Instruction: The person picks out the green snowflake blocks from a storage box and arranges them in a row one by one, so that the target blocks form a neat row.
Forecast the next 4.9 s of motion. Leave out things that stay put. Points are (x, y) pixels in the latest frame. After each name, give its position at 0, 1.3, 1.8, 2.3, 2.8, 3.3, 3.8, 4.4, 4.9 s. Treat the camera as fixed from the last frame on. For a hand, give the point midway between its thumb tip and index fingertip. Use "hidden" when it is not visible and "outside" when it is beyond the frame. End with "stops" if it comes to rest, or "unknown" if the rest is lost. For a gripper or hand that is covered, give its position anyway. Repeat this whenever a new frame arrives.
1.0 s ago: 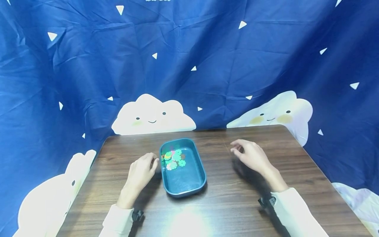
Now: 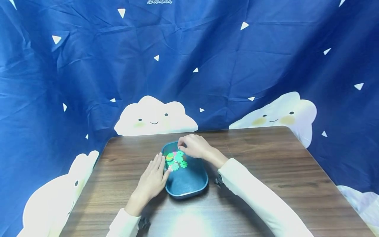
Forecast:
green snowflake block: (171, 155) hidden hidden hidden hidden (168, 153) (175, 146) (185, 140) (198, 138)
right hand: (183, 147) (174, 155) (175, 155) (174, 156) (174, 157) (173, 153) (179, 146) (189, 141) (201, 140)

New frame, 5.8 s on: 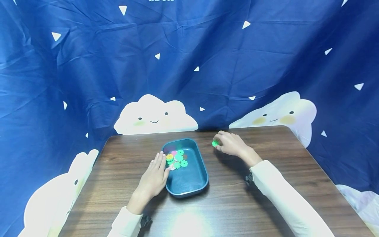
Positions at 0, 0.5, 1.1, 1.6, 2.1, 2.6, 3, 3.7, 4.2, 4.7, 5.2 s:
green snowflake block: (215, 144) (219, 148) (220, 151) (220, 151) hidden hidden hidden (221, 151) stops
right hand: (219, 144) (223, 148) (224, 150) (222, 149) (216, 147) (200, 145) (188, 145) (178, 149) (180, 154) stops

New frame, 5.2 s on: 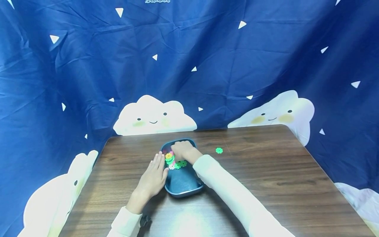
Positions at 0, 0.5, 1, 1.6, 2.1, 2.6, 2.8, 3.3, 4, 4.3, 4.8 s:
green snowflake block: hidden hidden hidden (177, 152) (186, 149) (200, 144) (206, 142) (216, 141) (229, 142) (230, 143) (231, 147)
right hand: (179, 156) (178, 154) (177, 154) (181, 151) (190, 149) (204, 144) (209, 143) (220, 143) (232, 143) (233, 143) (235, 147)

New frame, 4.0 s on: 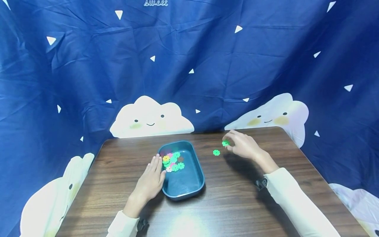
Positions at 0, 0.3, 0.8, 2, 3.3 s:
green snowflake block: (226, 143) (227, 144) (228, 149) (225, 151) hidden
right hand: (229, 144) (230, 144) (232, 148) (229, 151) (219, 144)

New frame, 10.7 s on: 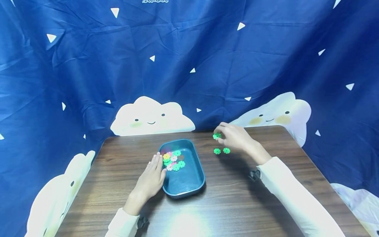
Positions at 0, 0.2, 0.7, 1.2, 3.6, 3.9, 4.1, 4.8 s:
green snowflake block: (216, 136) (224, 137) (233, 143) (236, 148) hidden hidden (236, 150) (236, 150)
right hand: (219, 137) (227, 138) (237, 143) (240, 148) (212, 143) (198, 144) (192, 145) (172, 154)

